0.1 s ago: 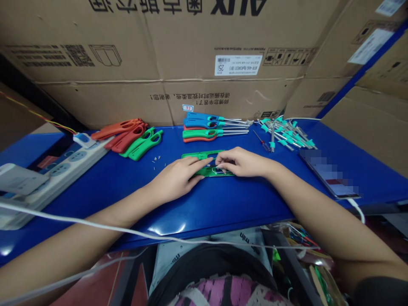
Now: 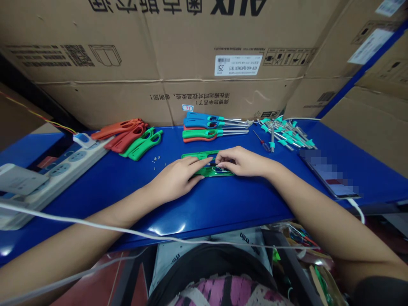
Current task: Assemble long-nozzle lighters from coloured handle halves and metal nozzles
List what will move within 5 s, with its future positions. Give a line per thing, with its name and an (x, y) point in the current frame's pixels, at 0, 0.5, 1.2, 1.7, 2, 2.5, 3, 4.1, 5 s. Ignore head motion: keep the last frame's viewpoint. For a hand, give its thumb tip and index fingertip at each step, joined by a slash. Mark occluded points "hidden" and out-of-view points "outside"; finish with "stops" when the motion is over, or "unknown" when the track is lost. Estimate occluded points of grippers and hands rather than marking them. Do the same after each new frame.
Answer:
left hand: (203, 176)/(213, 160) (203, 176)/(213, 161) (203, 176)/(212, 167) (203, 176)/(212, 170) (204, 176)/(213, 169) (204, 176)/(213, 170) (204, 176)/(210, 162) (206, 176)/(212, 168) (206, 177)/(212, 170)

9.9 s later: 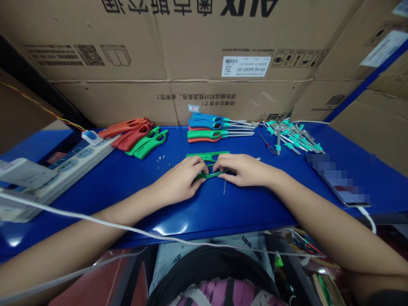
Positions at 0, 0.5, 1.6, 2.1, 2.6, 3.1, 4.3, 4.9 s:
right hand: (221, 176)/(215, 173) (218, 178)/(216, 173) (220, 177)/(215, 174) (222, 173)/(219, 173) (227, 173)/(222, 175) (227, 158)/(222, 156) (259, 135)/(264, 131) (265, 127)/(262, 133)

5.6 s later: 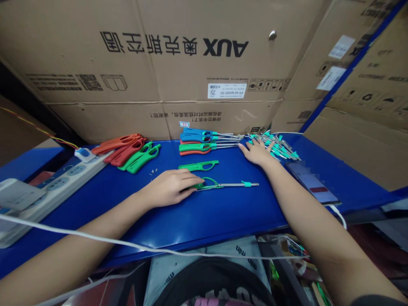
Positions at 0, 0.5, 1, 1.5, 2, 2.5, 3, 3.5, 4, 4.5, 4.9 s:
green lighter handle half with metal nozzle: (210, 184) (210, 184) (209, 184) (208, 186) (208, 186) (208, 185) (208, 185) (208, 183) (205, 184) (201, 186) (200, 185)
small teal plastic trigger: hidden hidden hidden (242, 139) (227, 175) (222, 171) (225, 163) (225, 170) (207, 180) (202, 182) (202, 182)
right hand: (239, 144)/(244, 145) (237, 143)/(240, 147) (238, 145)/(243, 148) (241, 141)/(244, 142) (222, 169)/(233, 169) (226, 173)/(229, 175) (226, 168)/(232, 167) (223, 165)/(234, 167) (212, 182)/(216, 181) (208, 182)/(210, 185) (209, 181)/(211, 184)

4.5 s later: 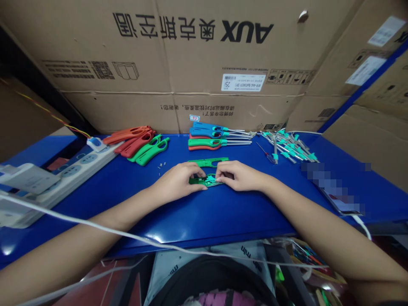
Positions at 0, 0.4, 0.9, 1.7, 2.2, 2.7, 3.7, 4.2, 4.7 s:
green lighter handle half with metal nozzle: (209, 183) (209, 182) (208, 182) (213, 182) (214, 179) (215, 176) (216, 177) stops
left hand: (207, 188)/(206, 178) (206, 189)/(206, 179) (207, 189)/(207, 176) (209, 182)/(206, 181) (206, 179)/(206, 177) (204, 176)/(205, 175) (207, 175)/(207, 177) (205, 182)/(211, 172) (197, 182)/(207, 176)
right hand: (217, 180)/(219, 183) (218, 179)/(220, 182) (219, 181)/(219, 185) (220, 187)/(219, 177) (223, 181)/(225, 179) (227, 177)/(229, 177) (229, 182)/(238, 181) (233, 174)/(241, 173) (270, 131)/(274, 132)

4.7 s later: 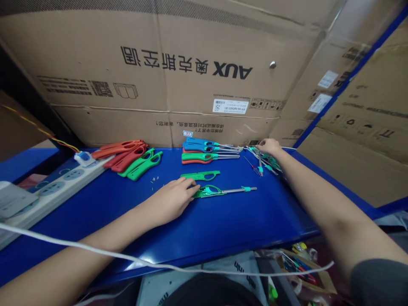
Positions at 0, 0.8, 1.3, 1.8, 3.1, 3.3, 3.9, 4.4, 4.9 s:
small white valve with thin tube: hidden (209, 170) (203, 183) (203, 187) (201, 178) (202, 182) (203, 184) stops
left hand: (191, 195)/(200, 189) (202, 188)/(203, 166) (204, 187)/(204, 187) (205, 185)/(203, 194) (205, 180)/(196, 185) (206, 183)/(201, 185) (206, 186)/(204, 187) (207, 187)/(203, 188) (206, 190)/(204, 188)
right hand: (255, 146)/(259, 147) (211, 169)/(215, 170) (204, 181)/(204, 181) (209, 185)/(206, 183) (207, 181)/(210, 181) (207, 185)/(209, 184) (209, 188)/(206, 189) (209, 182)/(209, 186) (209, 182)/(208, 186)

